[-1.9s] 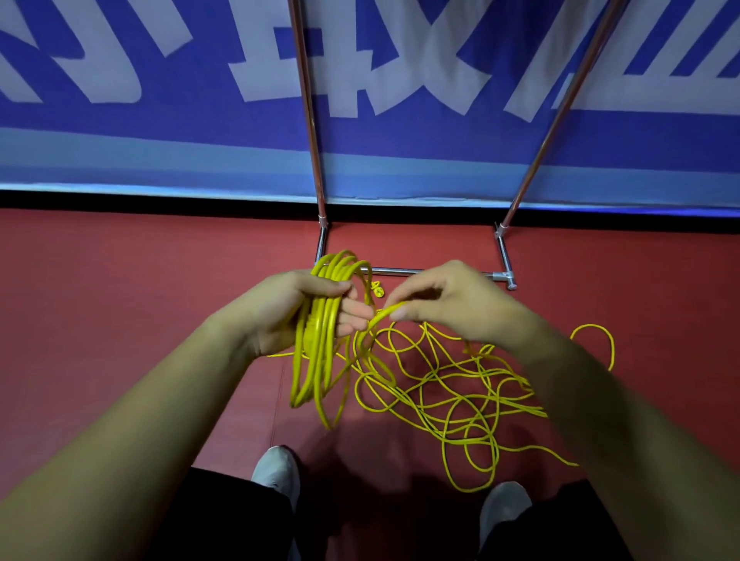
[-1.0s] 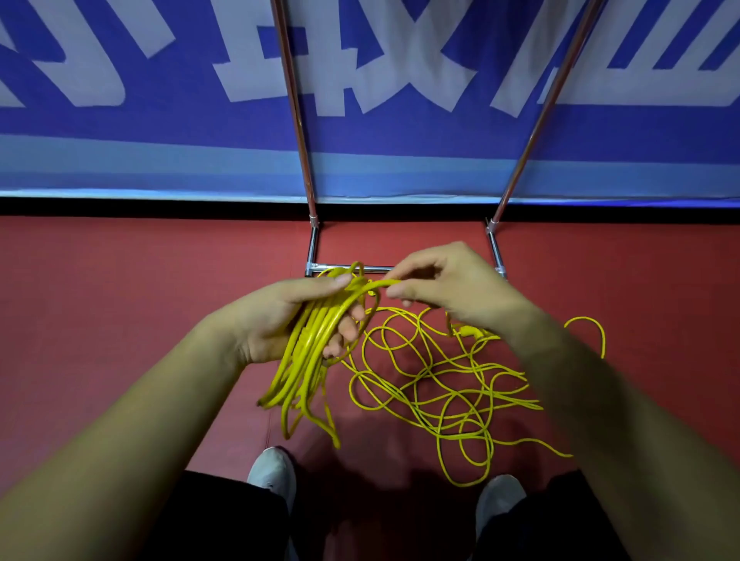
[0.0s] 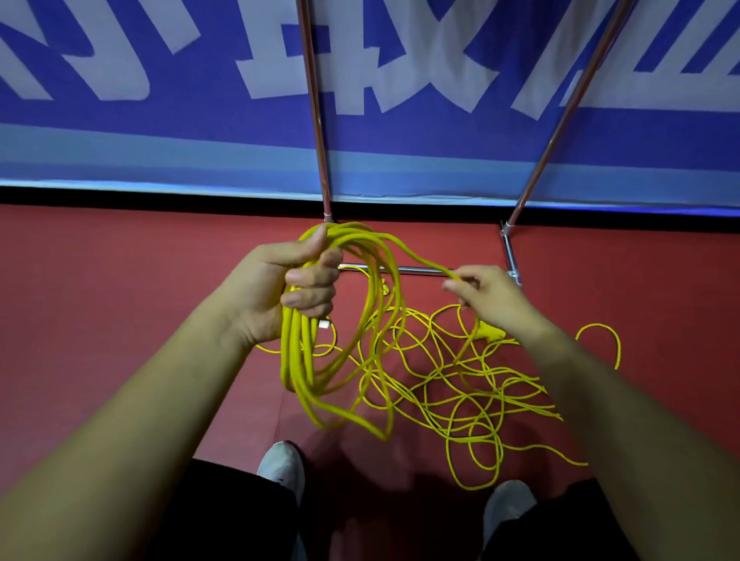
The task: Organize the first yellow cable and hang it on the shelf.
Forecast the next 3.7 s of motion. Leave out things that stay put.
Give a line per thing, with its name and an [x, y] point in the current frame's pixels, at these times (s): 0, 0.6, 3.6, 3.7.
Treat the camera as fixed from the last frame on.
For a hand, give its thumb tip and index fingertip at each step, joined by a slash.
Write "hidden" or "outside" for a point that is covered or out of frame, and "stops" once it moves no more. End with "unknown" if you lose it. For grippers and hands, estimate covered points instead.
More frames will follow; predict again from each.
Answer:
yellow extension cable: [326, 326] [301, 291] [340, 330] [336, 316]
left hand: [335, 230]/[335, 262] [313, 221]/[312, 237] unknown
right hand: [446, 281]/[448, 292] [407, 337]/[413, 341] [437, 280]/[444, 290] [435, 295]/[443, 308]

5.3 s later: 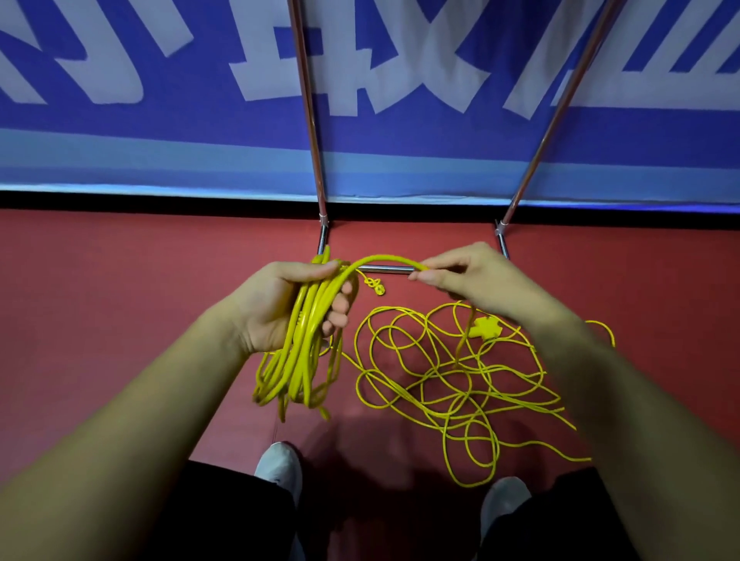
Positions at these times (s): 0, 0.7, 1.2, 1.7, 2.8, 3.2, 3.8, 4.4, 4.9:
yellow extension cable: [301, 335] [328, 324] [289, 298] [316, 335] [315, 335] [342, 345] [319, 335] [304, 301] [290, 331]
left hand: [337, 276]/[343, 288] [339, 272]/[335, 281] [286, 217]/[297, 222] [360, 300]/[370, 308] [351, 292]/[368, 300] [349, 287]/[353, 296] [322, 281]/[338, 288] [294, 226]/[295, 235] [327, 281]/[339, 288]
right hand: [417, 273]/[410, 275] [442, 313]/[453, 317] [449, 318]/[460, 319] [383, 338]/[392, 342] [386, 306]/[374, 305] [418, 312]/[434, 308] [417, 288]/[406, 289] [448, 330]/[452, 328] [399, 364]/[405, 368]

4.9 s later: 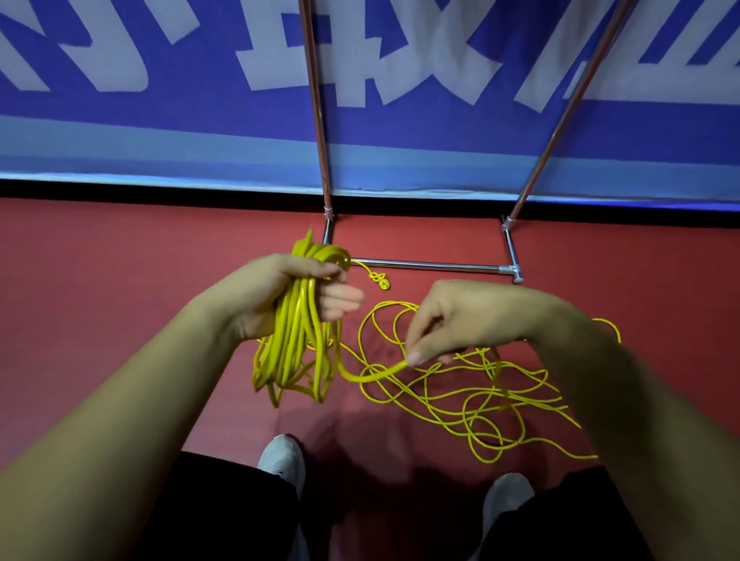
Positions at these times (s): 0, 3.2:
yellow extension cable: [298, 324] [293, 299]
left hand: [336, 273]/[349, 280] [318, 233]/[317, 244]
right hand: [409, 358]/[415, 363] [436, 339]/[443, 331]

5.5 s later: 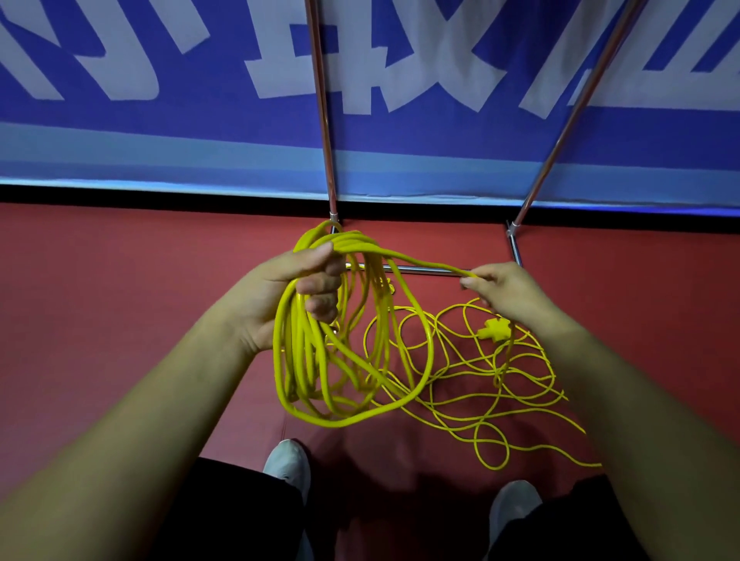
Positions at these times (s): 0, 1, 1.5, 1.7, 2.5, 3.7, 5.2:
yellow extension cable: [330, 333] [303, 292] [338, 345] [357, 344] [368, 347] [360, 349] [369, 342]
left hand: [339, 246]/[341, 272] [302, 207]/[313, 219] [378, 297]/[381, 309] [384, 289]/[375, 297] [388, 288]/[401, 302] [395, 299]/[404, 311] [371, 279]/[357, 285]
right hand: [462, 280]/[462, 289] [448, 307]/[457, 311] [396, 320]/[389, 315] [420, 287]/[418, 282] [398, 275]/[407, 267] [419, 286]/[408, 283] [457, 286]/[464, 292]

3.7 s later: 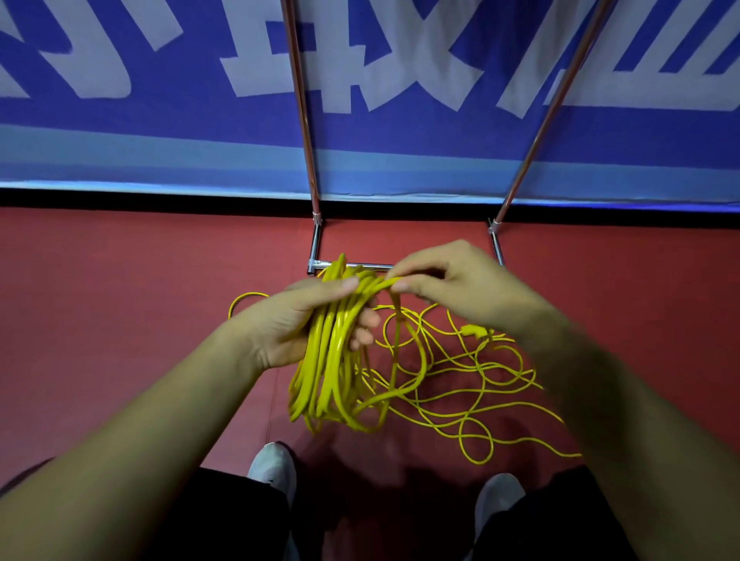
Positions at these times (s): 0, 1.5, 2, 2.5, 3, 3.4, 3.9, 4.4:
yellow extension cable: [335, 349] [347, 342] [276, 290] [261, 307] [346, 344] [316, 326] [308, 333] [340, 352]
left hand: [368, 298]/[379, 310] [344, 279]/[330, 285] [278, 221]/[270, 228] [304, 262]/[290, 275] [352, 270]/[361, 284] [325, 265]/[334, 266] [325, 280]/[339, 293] [355, 294]/[362, 310]
right hand: [395, 285]/[384, 282] [436, 283]/[442, 290] [440, 294]/[451, 294] [407, 340]/[411, 350] [388, 288]/[397, 298] [432, 343]/[428, 344] [434, 261]/[428, 250] [386, 326]/[398, 318]

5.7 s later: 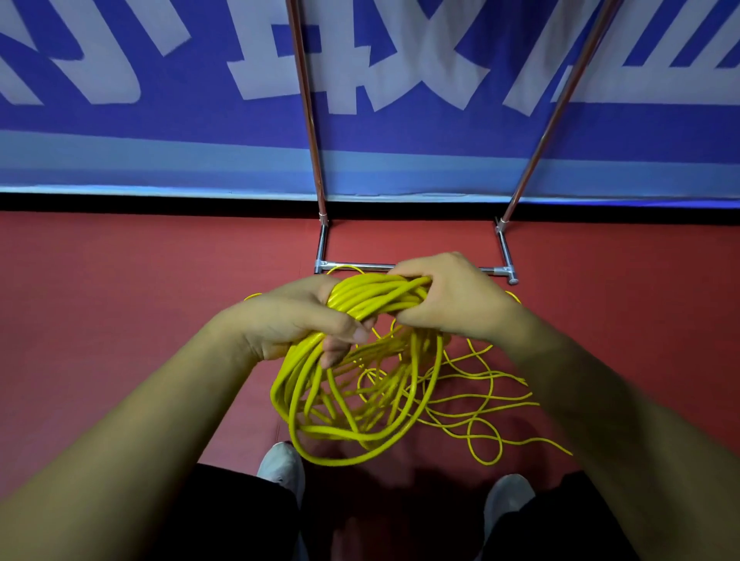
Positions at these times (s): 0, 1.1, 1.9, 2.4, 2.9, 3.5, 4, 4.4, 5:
yellow extension cable: [356, 364] [468, 188] outside outside outside outside outside stops
left hand: [363, 336]/[362, 321] [446, 92]/[458, 23] outside outside outside outside outside outside outside
right hand: [398, 311]/[387, 297] [523, 78]/[537, 32] outside outside outside outside outside outside outside

